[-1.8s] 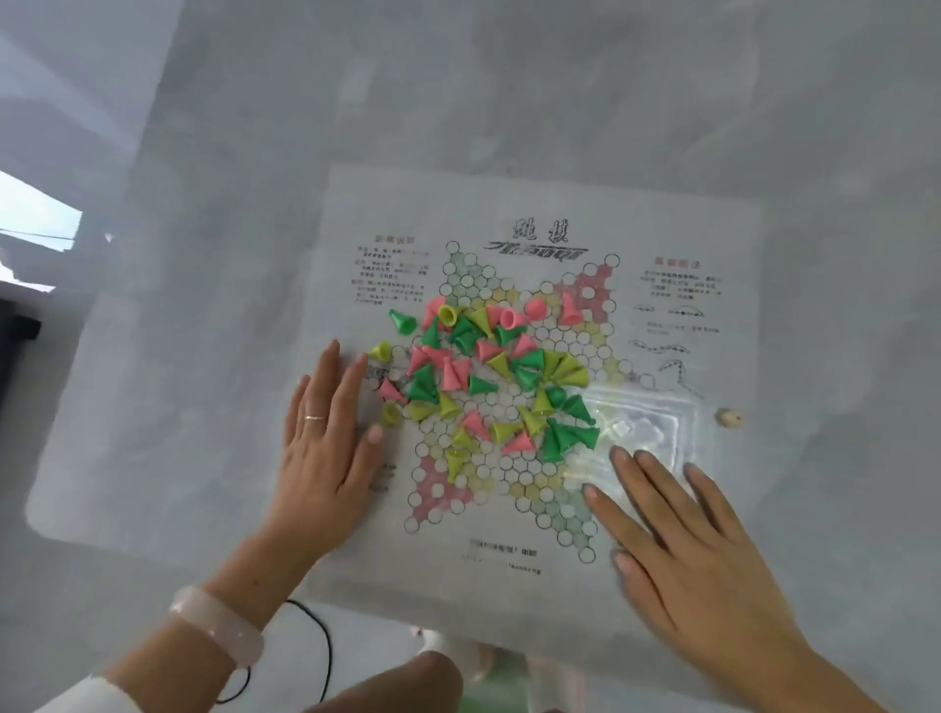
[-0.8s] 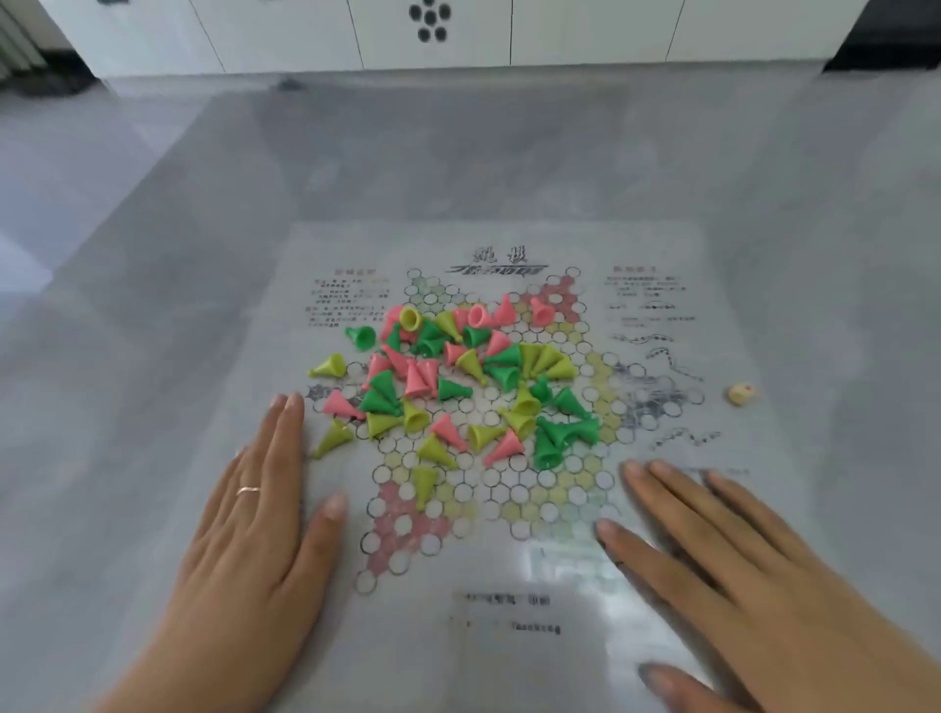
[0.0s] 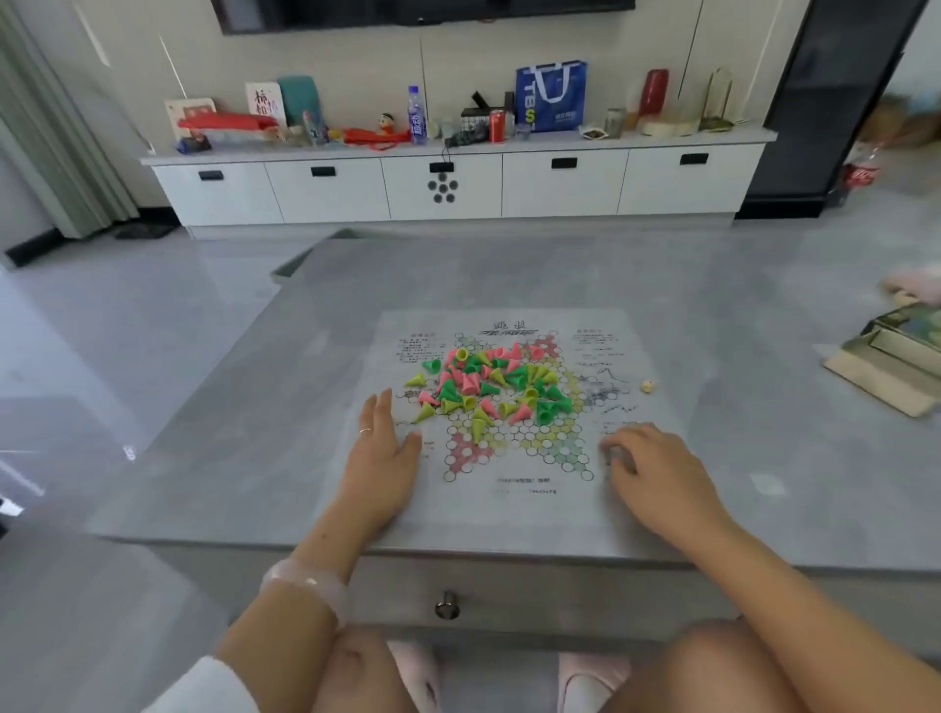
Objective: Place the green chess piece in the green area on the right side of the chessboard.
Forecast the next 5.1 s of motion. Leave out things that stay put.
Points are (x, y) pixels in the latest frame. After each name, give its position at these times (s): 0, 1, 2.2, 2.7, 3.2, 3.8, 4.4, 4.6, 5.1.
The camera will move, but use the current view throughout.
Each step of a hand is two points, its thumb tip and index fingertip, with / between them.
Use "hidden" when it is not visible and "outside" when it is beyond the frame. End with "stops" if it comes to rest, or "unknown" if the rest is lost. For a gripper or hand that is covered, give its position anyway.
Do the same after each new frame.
left hand: (411, 429)/(385, 386) (432, 363)/(453, 349) (452, 365)/(473, 356) (449, 363)/(472, 353) (453, 362)/(476, 354) (467, 358)/(493, 355) (488, 366)/(516, 356) (492, 365)/(527, 351) (500, 366)/(526, 359)
right hand: (618, 447)/(598, 427) (524, 407)/(533, 360) (536, 384)/(539, 370) (550, 381)/(550, 364) (562, 394)/(555, 373) (555, 363)/(551, 346) (480, 383)/(468, 347) (505, 363)/(496, 350) (507, 352)/(500, 346)

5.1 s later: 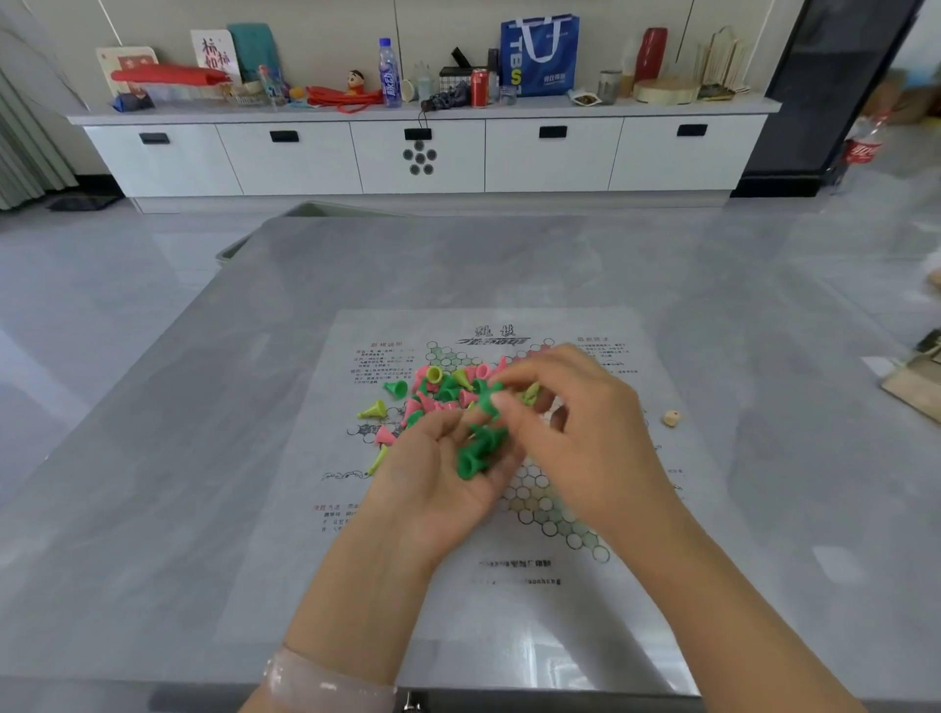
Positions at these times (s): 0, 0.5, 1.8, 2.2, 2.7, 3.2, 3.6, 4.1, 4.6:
green cone piece: (488, 397) (642, 500) (604, 556) stops
green cone piece: hidden hidden hidden (532, 473) (554, 506) (616, 505) (603, 521) (599, 529) (598, 532)
left hand: (481, 405)/(517, 396) (396, 412)/(427, 398) (411, 410)/(429, 416) (531, 455)/(559, 482) (542, 465)/(544, 521) (494, 471)/(511, 452) (477, 454)/(495, 448) (476, 455)/(484, 451) (502, 452)/(506, 446)
right hand: (491, 394)/(481, 386) (640, 498)/(636, 493) (597, 547)/(590, 540) (631, 471)/(618, 460) (544, 514)/(534, 486) (613, 505)/(610, 500) (601, 521)/(590, 510) (595, 525)/(581, 514) (617, 468)/(597, 470)

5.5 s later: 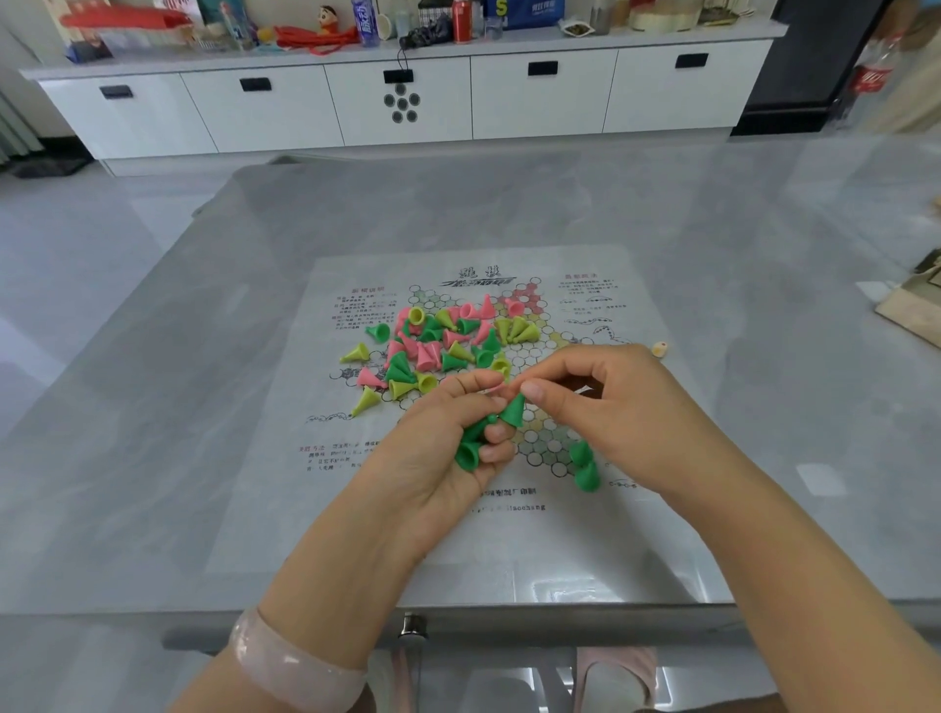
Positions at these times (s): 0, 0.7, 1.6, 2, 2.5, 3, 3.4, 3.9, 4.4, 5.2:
green cone piece: (513, 412) (555, 463) stops
green cone piece: (468, 456) (497, 502) (485, 512) (499, 415) (547, 415) (580, 415) (589, 419) (573, 427) stops
green cone piece: hidden (458, 423) (437, 412) (425, 405) (454, 413) (452, 394) (450, 381) (449, 366) (450, 371) (488, 377)
left hand: (507, 406)/(506, 382) (476, 406)/(485, 386) (506, 511)/(497, 491) (504, 395)/(501, 413) (524, 396)/(501, 422) (442, 393)/(451, 362) (445, 380)/(438, 363) (445, 384)/(443, 364) (451, 380)/(459, 367) (480, 370)/(495, 370)
right hand: (514, 382)/(503, 385) (542, 438)/(542, 439) (556, 415)/(543, 423) (526, 387)/(504, 392) (496, 440)/(492, 418) (578, 419)/(561, 405) (592, 418)/(575, 398) (578, 423)/(564, 422) (607, 388)/(582, 382) (488, 373)/(485, 365)

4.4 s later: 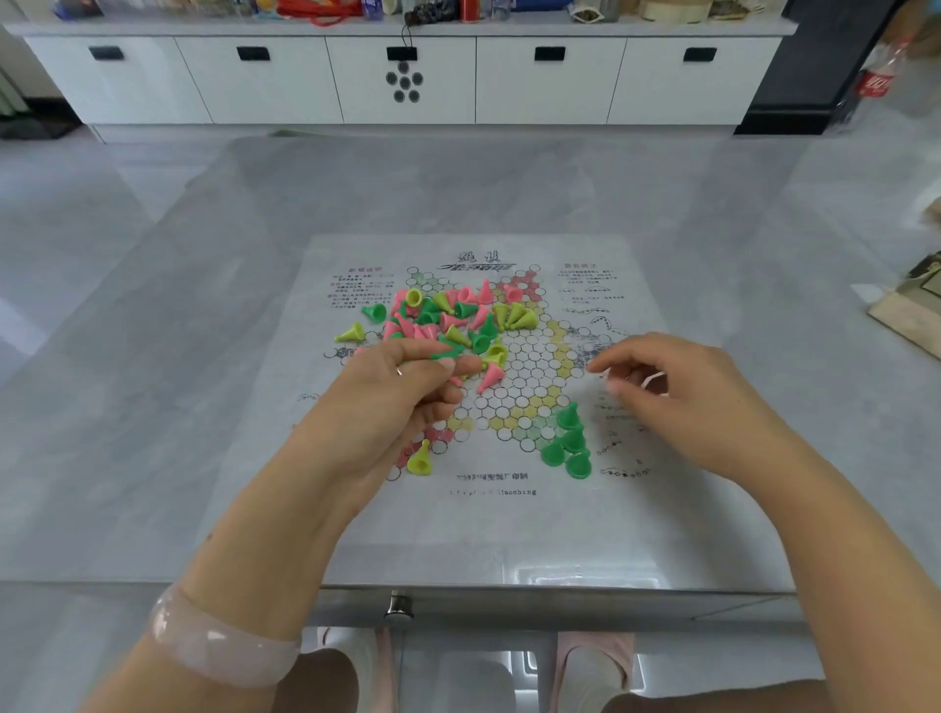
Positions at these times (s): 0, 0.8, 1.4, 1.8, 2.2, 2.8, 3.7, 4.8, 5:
green cone piece: (448, 354) (486, 360) (546, 305) (569, 296) (571, 296) (572, 297) (596, 382) (548, 426) (548, 428)
green cone piece: hidden hidden hidden hidden hidden hidden (346, 356) (390, 361) (390, 361)
green cone piece: hidden hidden hidden hidden hidden hidden (363, 389) (386, 398) (386, 398)
left hand: (449, 364)/(457, 351) (478, 354)/(494, 355) (401, 322)/(418, 318) (390, 337)/(412, 334) (344, 273)/(347, 261) (395, 307)/(366, 300) (353, 327)/(382, 328) (398, 337)/(430, 334) (396, 336)/(424, 337)
right hand: (603, 379)/(580, 372) (488, 357)/(485, 349) (555, 291)/(550, 295) (575, 285)/(574, 290) (575, 282)/(578, 286) (580, 283)/(578, 286) (603, 369)/(595, 365) (541, 398)/(545, 410) (540, 407)/(546, 420)

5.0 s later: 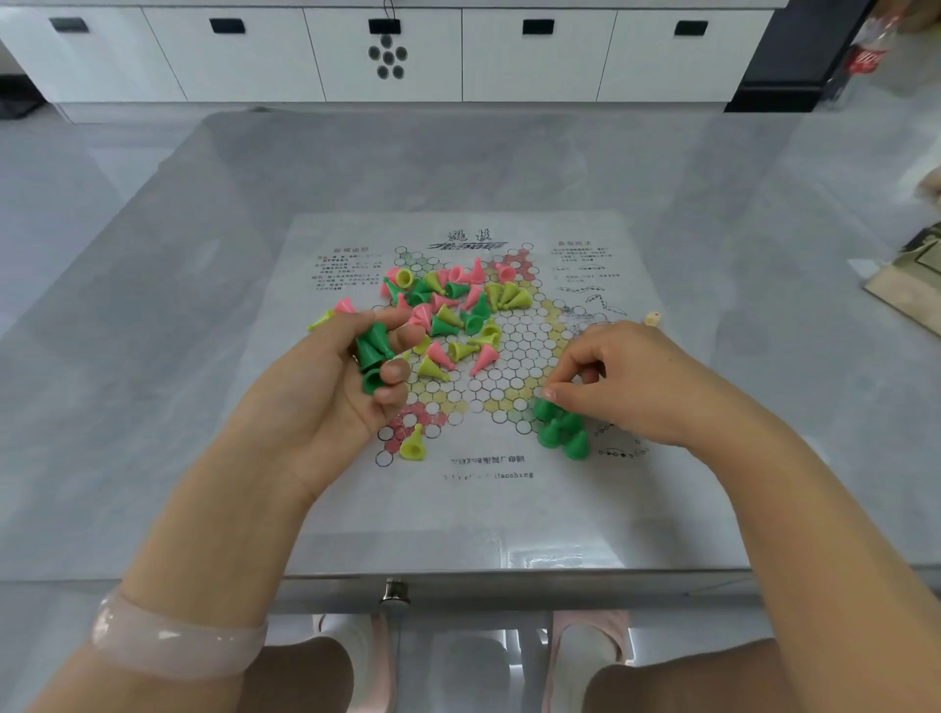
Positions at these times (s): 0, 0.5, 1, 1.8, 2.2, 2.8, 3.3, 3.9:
green cone piece: (378, 341) (388, 339) (445, 354) (503, 344) (522, 420) stops
green cone piece: (368, 356) (377, 356) (434, 376) (445, 382) (417, 360) (424, 361) (473, 342) (580, 329)
green cone piece: (375, 381) (381, 385) (422, 407) (437, 410) (402, 388) (409, 392) (424, 360) (454, 374)
left hand: (383, 316)/(413, 316) (392, 317)/(416, 321) (450, 328)/(468, 354) (451, 342)/(470, 350) (416, 341)/(430, 333) (425, 346)/(433, 335) (470, 353)/(484, 339) (448, 372)/(468, 333)
right hand: (535, 387)/(542, 400) (548, 371)/(544, 377) (448, 380)/(447, 357) (505, 328)/(512, 339) (507, 397)/(520, 404) (509, 401)/(519, 409) (482, 340)/(472, 338) (577, 324)/(572, 321)

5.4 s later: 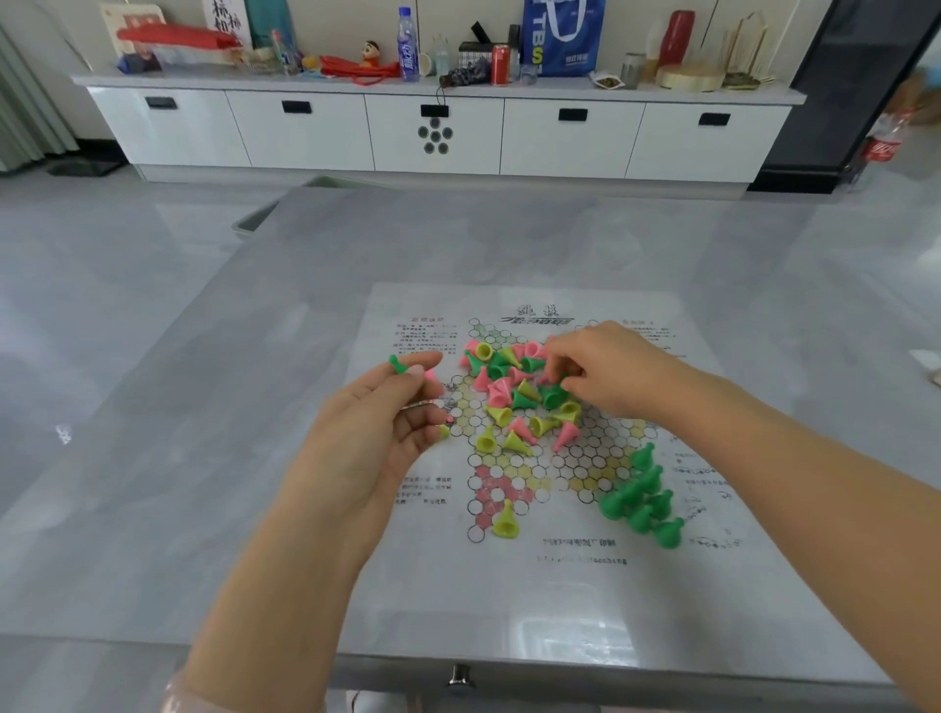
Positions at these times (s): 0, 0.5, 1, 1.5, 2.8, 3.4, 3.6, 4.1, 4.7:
green cone piece: (398, 365) (468, 431) (434, 426) hidden (507, 459) (531, 466) (549, 472) (501, 455) (478, 437)
green cone piece: hidden (484, 411) (443, 408) hidden (542, 417) (555, 428) (574, 439) (593, 436) (608, 483)
green cone piece: hidden (528, 366) (528, 366) (584, 413) (631, 478) (632, 477) (632, 477) (632, 477) hidden
left hand: (421, 370)/(447, 356) (502, 391)/(511, 385) (456, 386)/(476, 379) (569, 401)/(591, 426) (536, 419)/(545, 418) (550, 413)/(565, 422) (569, 421)/(585, 420) (529, 421)/(539, 415) (500, 425)/(515, 398)
right hand: (560, 375)/(546, 380) (518, 327)/(520, 331) (533, 374)/(517, 357) (570, 413)/(568, 389) (614, 456)/(621, 460) (616, 400)/(594, 402) (571, 414)/(556, 413) (597, 414)/(599, 424) (597, 464)/(607, 472)

